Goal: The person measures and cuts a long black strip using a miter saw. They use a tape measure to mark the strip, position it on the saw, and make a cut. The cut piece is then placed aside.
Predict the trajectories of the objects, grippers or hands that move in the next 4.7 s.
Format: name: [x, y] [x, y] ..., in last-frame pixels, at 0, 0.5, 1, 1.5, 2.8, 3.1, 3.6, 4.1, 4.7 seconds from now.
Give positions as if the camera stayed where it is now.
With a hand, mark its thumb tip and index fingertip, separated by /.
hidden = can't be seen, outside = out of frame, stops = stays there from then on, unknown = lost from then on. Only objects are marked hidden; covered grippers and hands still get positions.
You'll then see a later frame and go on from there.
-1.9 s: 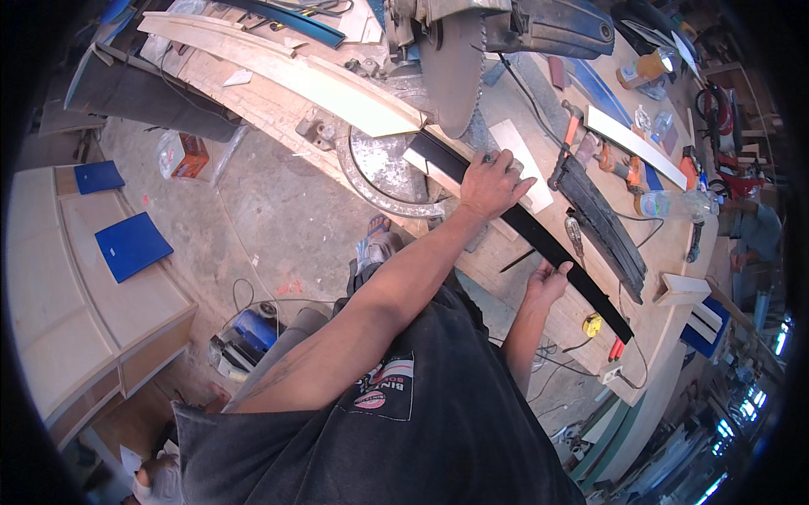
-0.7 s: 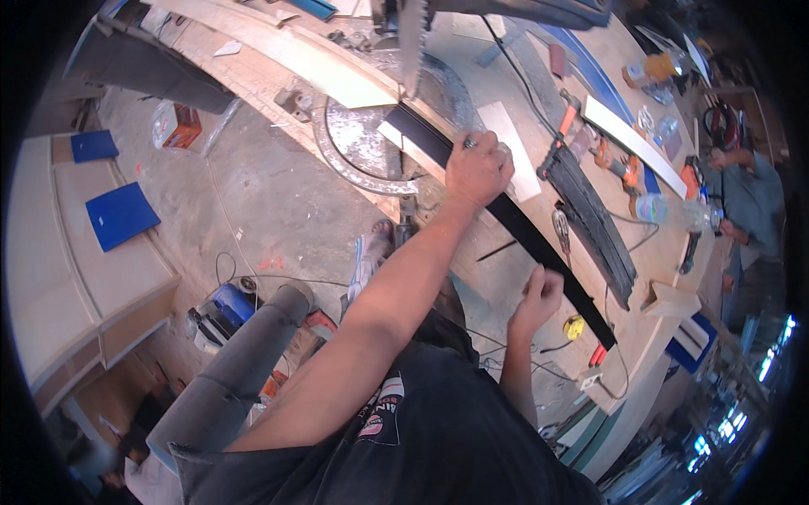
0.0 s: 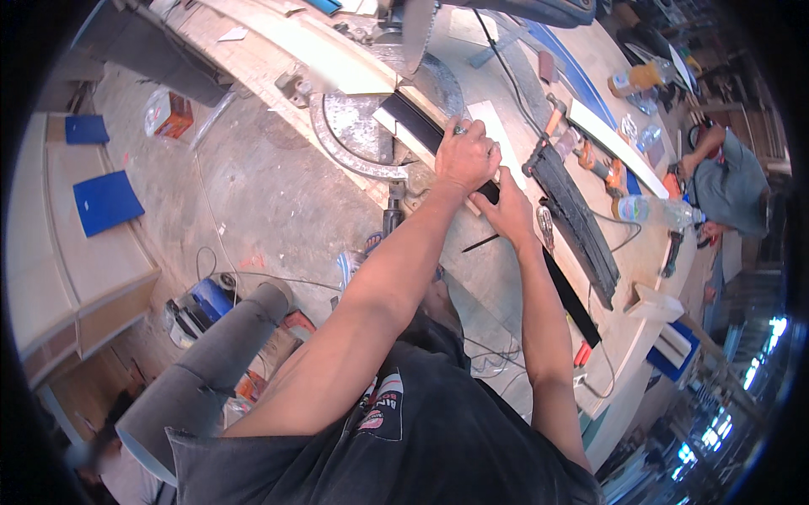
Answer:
long black strip: [503, 208] [491, 194] [486, 199] [501, 210] [501, 208] stops
miter saw: [430, 19] [430, 19] [430, 19] [430, 19] outside outside [454, 4] [453, 32] [455, 42]
left hand: [497, 149]/[487, 148] [492, 147]/[472, 139] [482, 147]/[466, 146] [490, 149]/[477, 145] [489, 147]/[478, 145] [493, 150]/[481, 145] stops

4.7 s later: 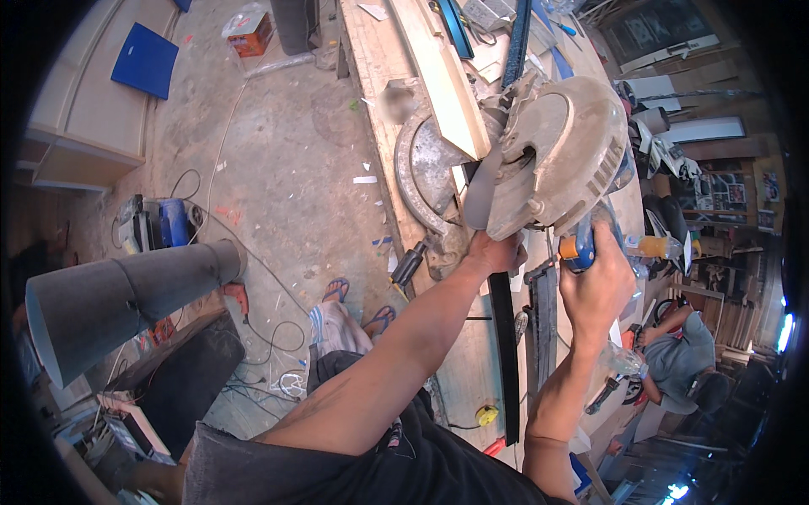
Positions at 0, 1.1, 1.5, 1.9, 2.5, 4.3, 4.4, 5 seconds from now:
left hand: [516, 255]/[511, 244] [518, 250]/[512, 240] [518, 252]/[519, 229] [520, 252]/[515, 238] [521, 259]/[520, 233] [520, 254]/[522, 236] [521, 253]/[522, 234] [524, 252]/[527, 230]
right hand: [575, 259]/[590, 232] [571, 263]/[585, 232] [569, 265]/[583, 234] [567, 265]/[582, 232] [565, 263]/[582, 234] [554, 270]/[568, 244] [553, 269]/[567, 243] [549, 264]/[567, 242]

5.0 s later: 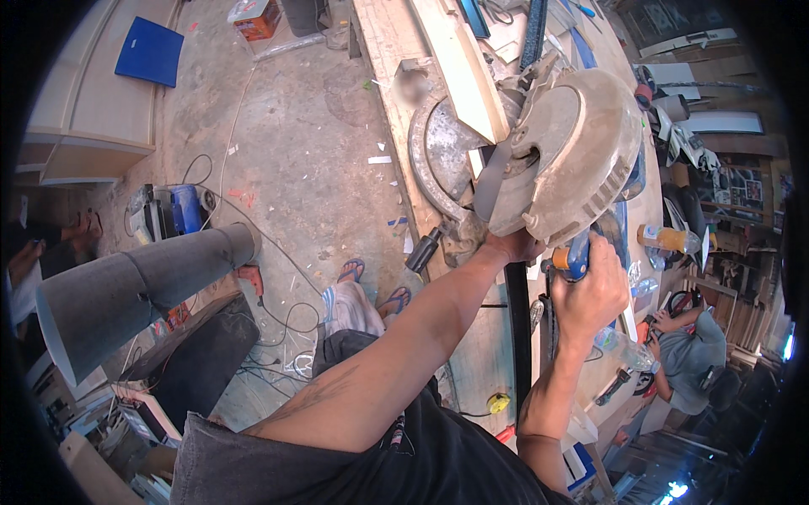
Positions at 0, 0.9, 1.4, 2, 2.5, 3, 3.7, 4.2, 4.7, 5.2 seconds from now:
long black strip: [517, 287] [517, 286] [518, 286] [518, 291] [518, 298] [514, 300] [513, 302] [509, 305] [513, 309] [494, 337]
miter saw: [569, 155] [563, 153] [554, 156] [550, 161] [573, 171] [651, 181] [663, 144] [664, 151] [599, 223] [599, 223]
left hand: [542, 239]/[545, 217] [547, 238]/[547, 215] [551, 241]/[549, 215] [551, 249]/[553, 213] [539, 245]/[542, 223] [531, 243]/[527, 232] [529, 241]/[523, 228] [526, 239]/[522, 224] [531, 238]/[524, 223] [443, 265]/[429, 227]
right hand: [568, 258]/[587, 236] [559, 256]/[583, 235] [552, 261]/[579, 233] [559, 260]/[578, 228] [565, 260]/[586, 221] [647, 198]/[664, 154] [705, 119]/[713, 83] [708, 127]/[741, 112] [497, 327]/[523, 320] [491, 385]/[516, 380]

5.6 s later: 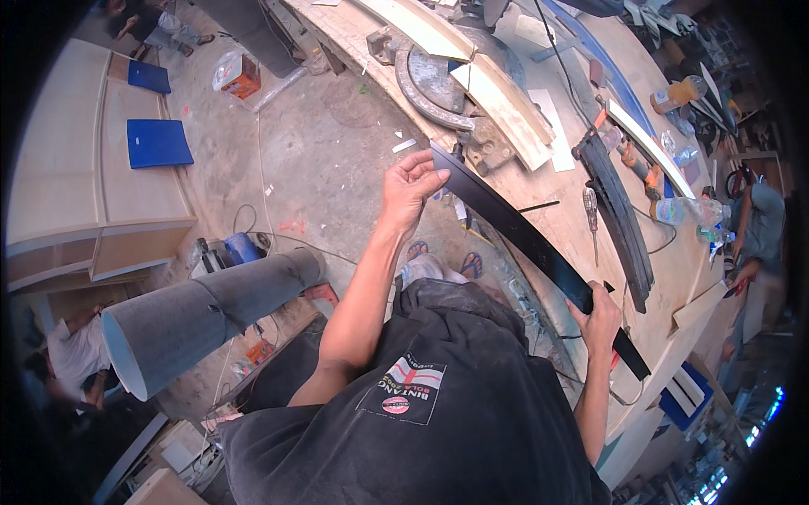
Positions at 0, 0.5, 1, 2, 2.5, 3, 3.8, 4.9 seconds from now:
long black strip: [537, 247] [538, 248] [542, 251] [282, 154] [277, 150] [275, 155] [298, 143] [313, 138]
left hand: [444, 172]/[440, 152] [420, 155]/[438, 154] [441, 162]/[444, 153] [213, 115]/[247, 121] [250, 114]/[236, 134] [285, 128]/[265, 140] [317, 138]/[294, 143] [331, 132]/[310, 136]
right hand: [570, 302]/[590, 286] [574, 304]/[596, 285] [577, 308]/[599, 288] [451, 253]/[443, 227] [353, 217]/[352, 180] [402, 250]/[405, 218] [414, 259]/[419, 230] [418, 257]/[423, 228]

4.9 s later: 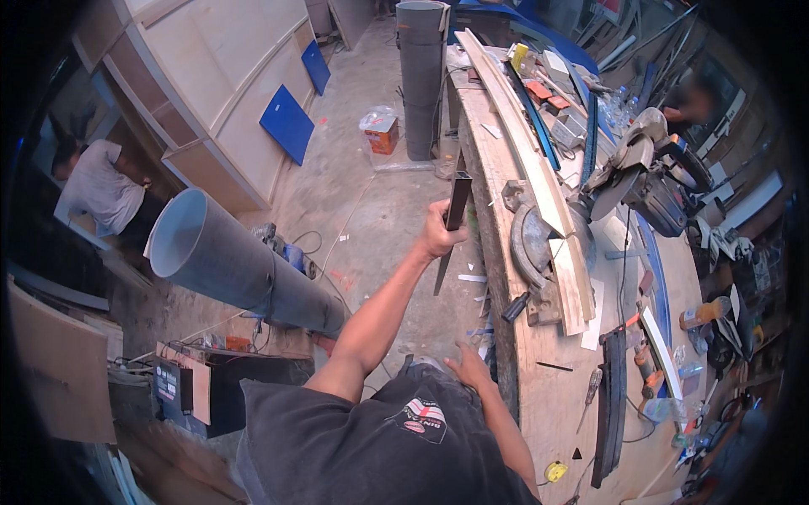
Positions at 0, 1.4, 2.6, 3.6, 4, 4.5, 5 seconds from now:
long black strip: [451, 227] [443, 274] [458, 263] [428, 122] [468, 102] [506, 95] [527, 117]
left hand: [465, 232]/[450, 224] [455, 273]/[439, 260] [468, 288]/[472, 286] [432, 134]/[435, 134] [471, 103]/[473, 104] [500, 70]/[501, 72] [517, 74]/[507, 76]
right hand: [445, 360]/[460, 342] [429, 348]/[453, 320] [468, 328]/[470, 328] [428, 176]/[445, 170] [462, 155]/[484, 151] [510, 126]/[529, 124] [541, 143]/[554, 141]

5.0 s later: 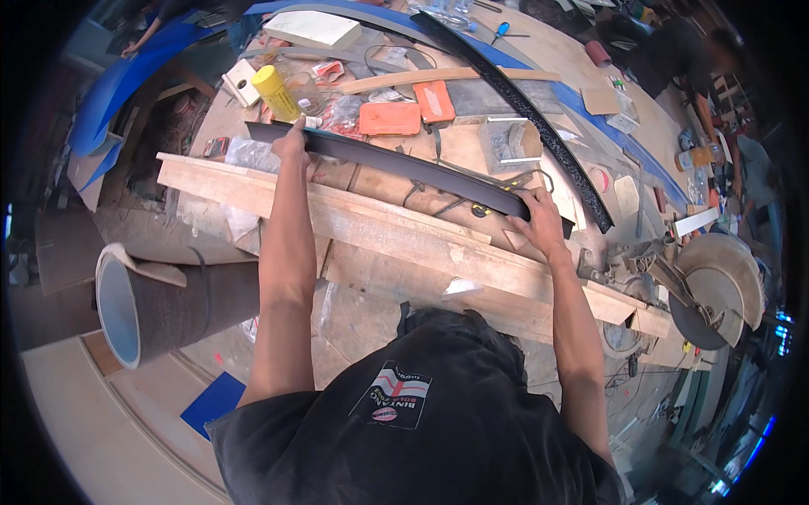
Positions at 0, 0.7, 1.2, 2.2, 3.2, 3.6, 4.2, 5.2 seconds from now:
long black strip: [411, 168] [424, 179] [412, 172] [425, 176] [427, 169] [488, 204] stops
left hand: [300, 117]/[288, 132] [309, 126]/[278, 149] [293, 123]/[271, 143] [276, 123]/[271, 130] [277, 104]/[256, 116] [432, 262]/[411, 248] [479, 319]/[482, 302] [517, 344]/[511, 354]
right hand: [513, 220]/[519, 194] [505, 223]/[512, 198] [515, 226]/[521, 200] [519, 227]/[524, 204] [492, 329]/[500, 319] [544, 351]/[553, 340] [545, 341]/[545, 337] [562, 362]/[565, 358]

